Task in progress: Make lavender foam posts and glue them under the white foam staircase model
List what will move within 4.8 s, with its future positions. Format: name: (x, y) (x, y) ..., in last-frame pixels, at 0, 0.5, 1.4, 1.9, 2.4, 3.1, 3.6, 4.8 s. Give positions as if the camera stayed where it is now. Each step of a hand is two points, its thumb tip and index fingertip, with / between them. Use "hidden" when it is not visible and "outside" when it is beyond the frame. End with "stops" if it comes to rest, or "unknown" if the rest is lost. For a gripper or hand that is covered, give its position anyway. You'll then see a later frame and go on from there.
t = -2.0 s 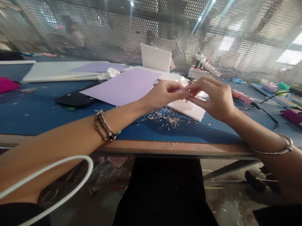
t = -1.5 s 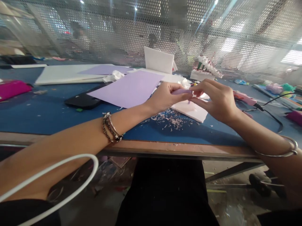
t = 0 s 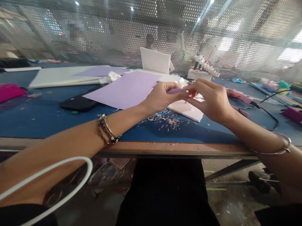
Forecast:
small lavender foam roll: (177, 91) (178, 92) (179, 92) (179, 94) (180, 95) (180, 95) (179, 94) (185, 94)
left hand: (189, 94)/(183, 98) (190, 95)/(185, 99) (191, 94)/(184, 100) (192, 96)/(180, 102) (191, 97)/(184, 102) (192, 97)/(180, 103) (190, 97)/(184, 101) (189, 95)/(179, 106)

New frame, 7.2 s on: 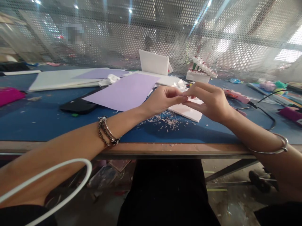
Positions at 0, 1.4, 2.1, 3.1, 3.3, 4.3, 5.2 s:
small lavender foam roll: (182, 96) (182, 96) (182, 97) (179, 97) (183, 96) (181, 95) (185, 90)
left hand: (189, 99)/(184, 102) (189, 102)/(184, 104) (189, 100)/(184, 103) (188, 101)/(184, 104) (188, 99)/(184, 103) (191, 100)/(186, 101) (190, 90)/(188, 100)
right hand: (185, 102)/(186, 100) (185, 104)/(185, 100) (185, 103)/(184, 100) (185, 103)/(186, 100) (185, 103)/(185, 99) (186, 102)/(187, 99) (187, 99)/(186, 92)

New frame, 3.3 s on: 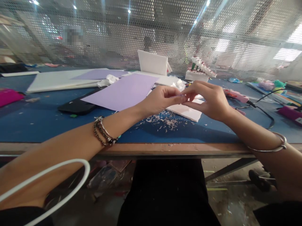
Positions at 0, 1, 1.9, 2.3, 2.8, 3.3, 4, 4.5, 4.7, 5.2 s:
small lavender foam roll: (181, 96) (179, 95) (184, 89) (185, 92) (185, 90) (184, 90) (186, 97) (188, 94) stops
left hand: (187, 99)/(183, 103) (190, 99)/(184, 101) (188, 89)/(187, 100) (188, 93)/(181, 107) (184, 90)/(185, 93) (185, 90)/(185, 91) (189, 99)/(188, 100) (188, 94)/(186, 98) (187, 94)/(184, 99) (186, 93)/(186, 94)
right hand: (183, 102)/(184, 99) (184, 101)/(185, 98) (185, 98)/(185, 92) (186, 95)/(181, 91) (186, 92)/(188, 93) (184, 92)/(182, 87) (185, 103)/(183, 98) (185, 101)/(185, 94) (185, 101)/(184, 93) (196, 86)/(194, 80)

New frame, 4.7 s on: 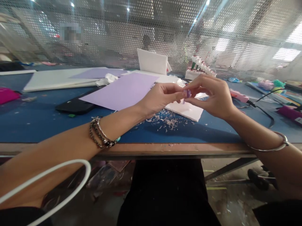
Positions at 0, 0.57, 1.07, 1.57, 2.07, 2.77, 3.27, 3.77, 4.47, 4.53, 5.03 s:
small lavender foam roll: (187, 94) (188, 92) (185, 92) (174, 82) (177, 82) (177, 82) stops
pink hot glue gun: (238, 96) (238, 96) (227, 81) (219, 69) (211, 58) (208, 62) (208, 63) (212, 58) (240, 69) (240, 69) (240, 72)
left hand: (188, 94)/(185, 98) (186, 93)/(187, 93) (184, 93)/(183, 93) (176, 82)/(174, 83) (178, 82)/(176, 84) (176, 83)/(176, 83) (176, 83)/(176, 83) (177, 83)/(177, 83) (177, 83)/(175, 85) (178, 83)/(175, 86) (179, 85)/(173, 87)
right hand: (186, 100)/(185, 93) (197, 85)/(195, 80) unknown

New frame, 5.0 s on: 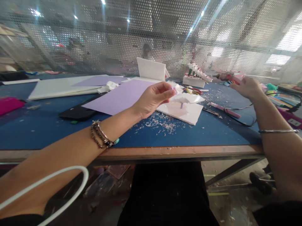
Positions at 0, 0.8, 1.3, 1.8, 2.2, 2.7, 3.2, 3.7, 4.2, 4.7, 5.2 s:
small lavender foam roll: (174, 91) (175, 91) (175, 91) (175, 92) (175, 92) (180, 93) stops
pink hot glue gun: (233, 78) (237, 99) stops
left hand: (176, 92)/(171, 94) (176, 91)/(172, 93) (176, 91)/(173, 93) (176, 90)/(172, 96) (177, 92)/(176, 95) (178, 98)/(180, 90) (179, 97)/(179, 91) (179, 98)/(180, 89) (180, 98)/(181, 93) stops
right hand: (229, 86)/(241, 87) (193, 91)/(198, 86) (173, 98)/(178, 95) (174, 97)/(176, 95) (179, 96)/(178, 95) (182, 97)/(182, 96) (182, 97)/(182, 95) (183, 98)/(182, 96) (184, 99)/(183, 97) (184, 98)/(181, 96) (184, 98)/(183, 89)

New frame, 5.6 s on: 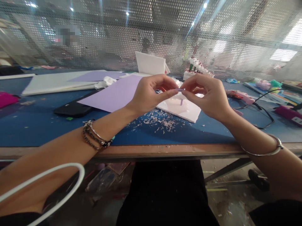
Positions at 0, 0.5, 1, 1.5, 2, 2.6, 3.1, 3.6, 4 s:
left hand: (179, 93)/(178, 89) (179, 94)/(179, 89) (179, 93)/(180, 86) (179, 95)/(180, 91) (179, 94)/(171, 87) (174, 82)/(168, 86) (168, 77)/(165, 91) (180, 100)/(179, 97) (179, 97)/(179, 95)

